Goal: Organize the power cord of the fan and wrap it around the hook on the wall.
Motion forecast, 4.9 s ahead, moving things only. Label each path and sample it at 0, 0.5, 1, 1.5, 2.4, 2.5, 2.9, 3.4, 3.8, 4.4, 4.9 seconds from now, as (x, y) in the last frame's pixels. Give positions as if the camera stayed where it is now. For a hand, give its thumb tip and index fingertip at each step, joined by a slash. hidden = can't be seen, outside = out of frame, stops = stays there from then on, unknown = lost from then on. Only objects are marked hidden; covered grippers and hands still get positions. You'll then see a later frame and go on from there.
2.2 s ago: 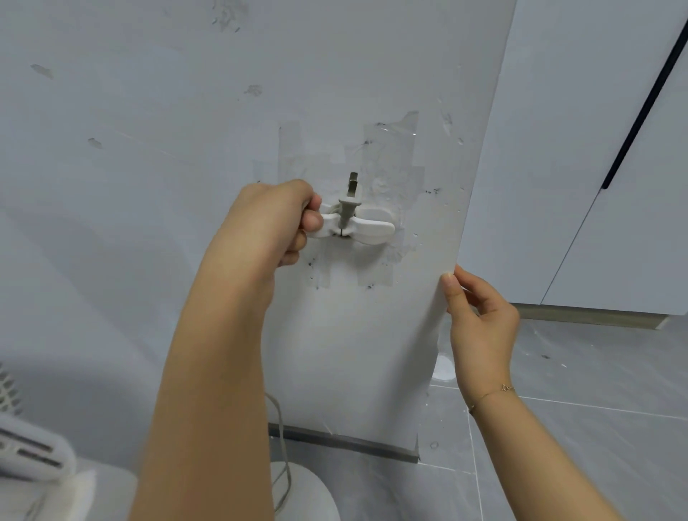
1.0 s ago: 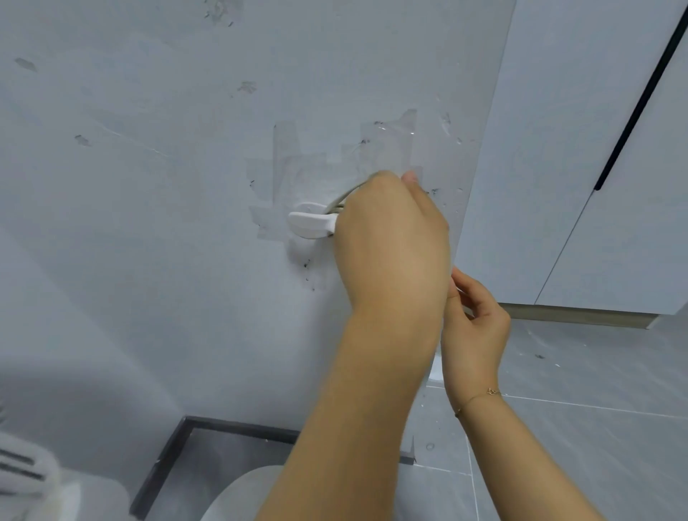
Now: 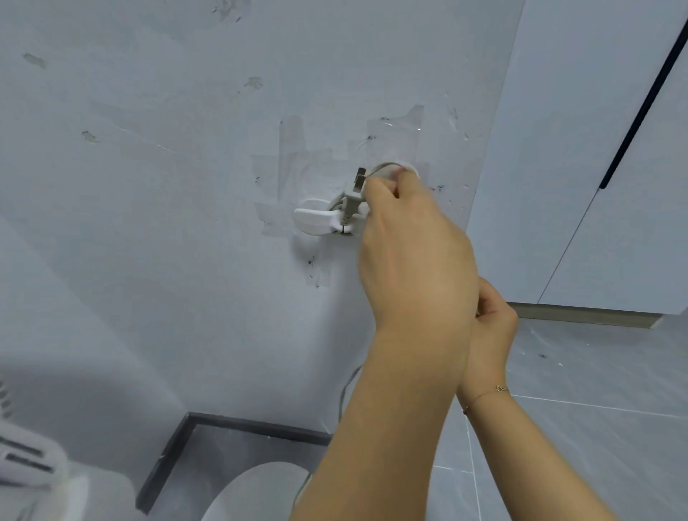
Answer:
white fan power cord with plug: (387, 165) (411, 239) (362, 257) (330, 250) (328, 203) (329, 204) (337, 209) (340, 235) (359, 217) (384, 194) (393, 222)
left hand: (416, 198)/(411, 183) (414, 259)/(429, 256) (362, 272)/(374, 296) (322, 258)/(319, 286) (299, 203)/(299, 199) (298, 200)/(303, 193) (294, 198)/(275, 233) (308, 161)/(334, 187) (365, 149)/(406, 161) (415, 203)/(444, 218) (408, 230)/(437, 248)
right hand: (448, 287)/(460, 293) (451, 274)/(452, 261) (452, 274)/(457, 260) (452, 274)/(456, 259) (451, 274)/(463, 259) (451, 274)/(464, 259) (451, 275)/(465, 259) (454, 274)/(464, 258) stops

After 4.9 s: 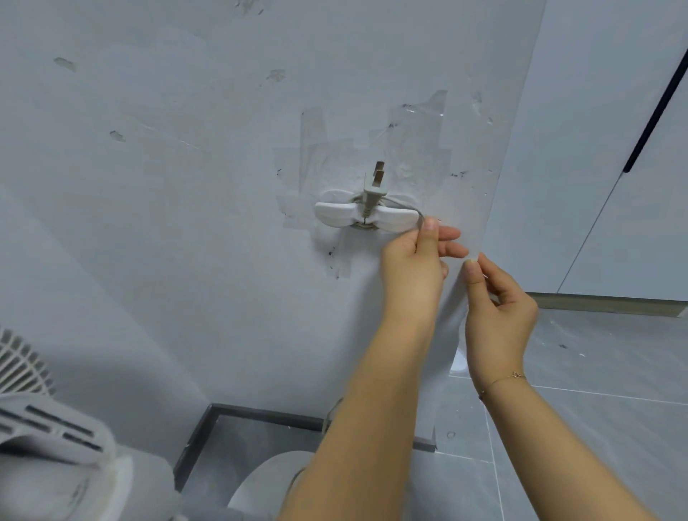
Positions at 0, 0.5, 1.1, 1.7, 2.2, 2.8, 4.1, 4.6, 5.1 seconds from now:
white fan power cord with plug: (414, 211) (369, 231) (305, 294) (330, 202) (303, 213) (238, 376) (397, 353) (367, 312) (335, 304)
left hand: (429, 218)/(460, 235) (368, 239)/(392, 255) (318, 226)/(327, 241) (318, 192)/(321, 213) (311, 205)/(314, 202) (200, 218)/(231, 196) (211, 247)/(241, 242) (223, 244)/(248, 245) (224, 247)/(253, 248)
right hand: (473, 262)/(481, 246) (472, 262)/(483, 245) (474, 262)/(484, 245) (475, 262)/(487, 246) (475, 278)/(475, 262) (360, 379)/(368, 414) (335, 267)/(336, 288) (316, 216)/(310, 240) (303, 192)/(289, 199)

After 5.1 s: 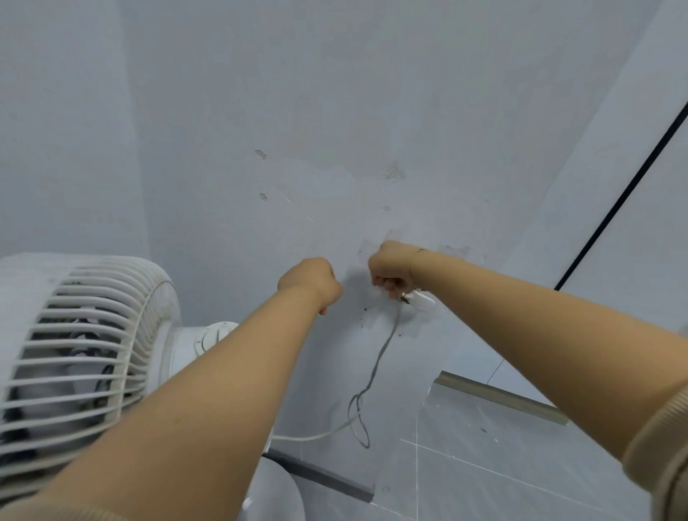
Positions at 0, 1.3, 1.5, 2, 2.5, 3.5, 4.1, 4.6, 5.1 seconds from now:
white fan power cord with plug: (387, 344) (446, 360) (441, 366) (433, 382) (408, 385) (426, 402) (436, 394) (397, 362) (395, 338)
left hand: (321, 290)/(332, 294) (326, 296)/(333, 305) (327, 298)/(335, 304) (355, 292)/(399, 274) (361, 300)/(399, 275) (320, 299)/(333, 301) (341, 293)/(348, 296) (336, 290)/(339, 293) (344, 296)/(345, 301)
right hand: (380, 273)/(379, 277) (437, 293)/(440, 313) (435, 299)/(433, 310) (429, 316)/(416, 325) (411, 326)/(399, 342) (410, 343)/(420, 357) (418, 340)/(422, 342) (385, 295)/(392, 302) (389, 259)/(401, 257)

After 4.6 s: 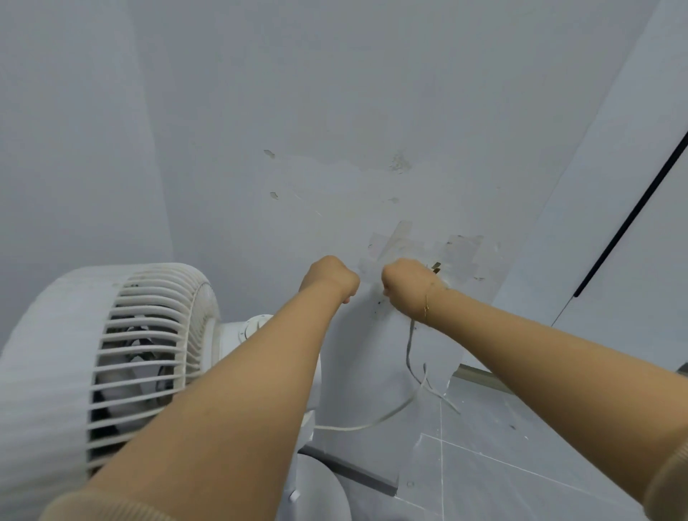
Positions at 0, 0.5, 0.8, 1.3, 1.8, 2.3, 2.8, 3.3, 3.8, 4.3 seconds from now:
white fan power cord with plug: (410, 354) (408, 331) (431, 323) (445, 366) (448, 387) (426, 418) (440, 401) (468, 417) (478, 437) (461, 431)
left hand: (347, 283)/(350, 287) (355, 289)/(357, 294) (354, 293)/(360, 299) (354, 304)/(361, 307) (398, 391)/(394, 388) (390, 470)/(382, 486) (325, 414)/(322, 416) (339, 434)/(345, 429) (433, 432)/(448, 446) outside
right hand: (396, 288)/(403, 294) (399, 251)/(411, 249) (444, 257)/(447, 264) (450, 302)/(454, 322) (452, 369)/(445, 384) (442, 396)/(434, 409) (466, 386)/(458, 396) (494, 381)/(482, 384) (478, 387)/(466, 391) (484, 381)/(475, 383)

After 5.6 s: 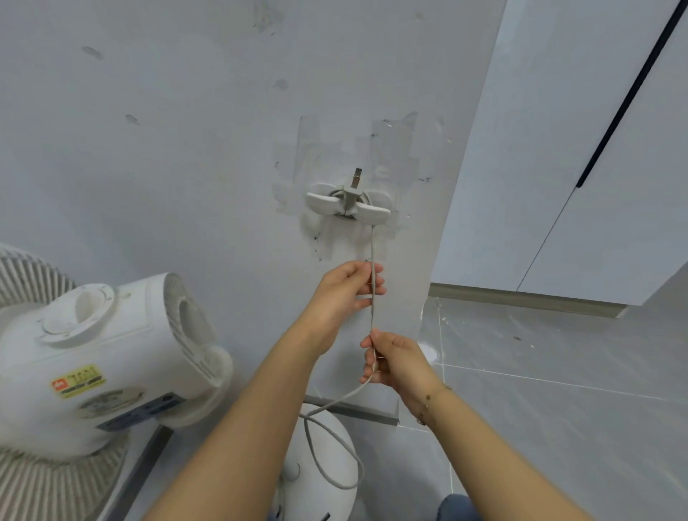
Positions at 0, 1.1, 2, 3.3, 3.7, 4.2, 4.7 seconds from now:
white fan power cord with plug: (373, 317) (317, 277) (296, 314) (379, 177) (385, 199) (388, 263) (386, 204)
left hand: (368, 264)/(383, 270) (299, 197)/(311, 208) (314, 196)/(307, 203) (403, 194)/(431, 188) (400, 223)/(428, 208) (394, 237)/(385, 230) (386, 212)/(394, 229)
right hand: (371, 331)/(360, 347) (407, 315)/(394, 308) (404, 287)/(434, 263) (418, 290)/(429, 268) (418, 292)/(430, 270) (414, 296)/(428, 271) (411, 301)/(426, 273)

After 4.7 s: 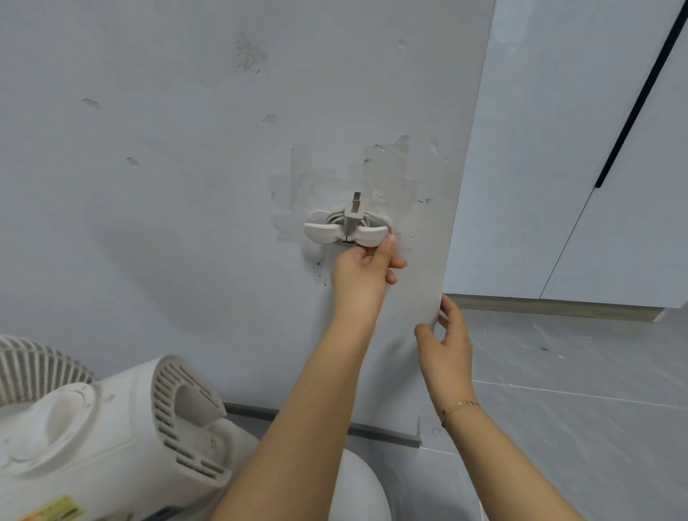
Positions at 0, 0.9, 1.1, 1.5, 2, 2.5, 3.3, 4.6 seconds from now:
white fan power cord with plug: (387, 228) (346, 244) (347, 244) (337, 260) (336, 216) (328, 196) (259, 356) (369, 223)
left hand: (388, 236)/(396, 254) (346, 246)/(351, 255) (346, 250)/(353, 273) (321, 275)/(324, 303) (303, 202)/(329, 198) (366, 186)/(355, 205) (336, 224)/(343, 233) (393, 249)/(402, 258)

